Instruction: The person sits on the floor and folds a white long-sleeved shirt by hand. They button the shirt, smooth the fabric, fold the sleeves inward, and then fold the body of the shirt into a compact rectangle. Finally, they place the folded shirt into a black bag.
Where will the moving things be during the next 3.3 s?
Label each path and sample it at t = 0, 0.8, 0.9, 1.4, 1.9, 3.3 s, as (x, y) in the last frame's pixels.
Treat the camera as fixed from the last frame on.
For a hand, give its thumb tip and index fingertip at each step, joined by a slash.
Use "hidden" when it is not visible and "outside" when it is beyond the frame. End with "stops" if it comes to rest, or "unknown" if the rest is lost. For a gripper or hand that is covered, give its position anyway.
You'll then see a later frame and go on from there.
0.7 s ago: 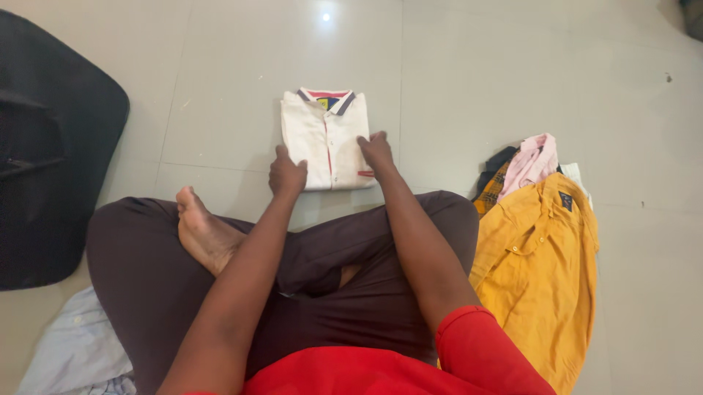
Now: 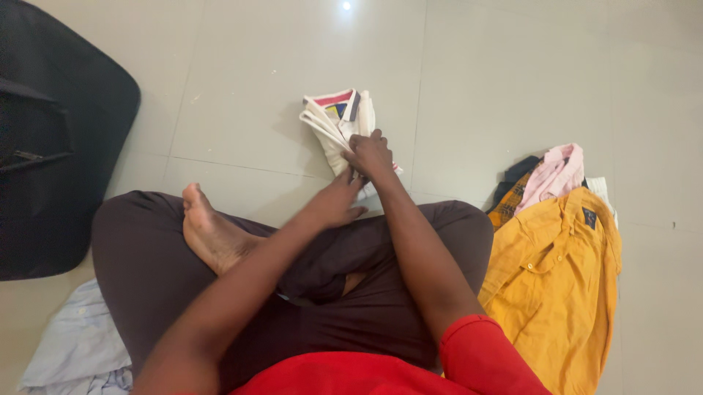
white collared shirt: (348, 138) (341, 149) (347, 146) (388, 117) (346, 62) (289, 90)
black bag: (57, 143) (1, 123) (35, 105) (165, 94) (260, 117) (266, 99)
left hand: (362, 207)/(360, 170) outside (6, 136)/outside (268, 110)/(254, 135) (242, 111)/(237, 98) (258, 112)/(237, 68)
right hand: (342, 154)/(353, 149) (347, 159)/(352, 153) (352, 153)/(359, 151) (393, 130)/(403, 133) (363, 94)/(377, 96) (291, 87)/(297, 51)

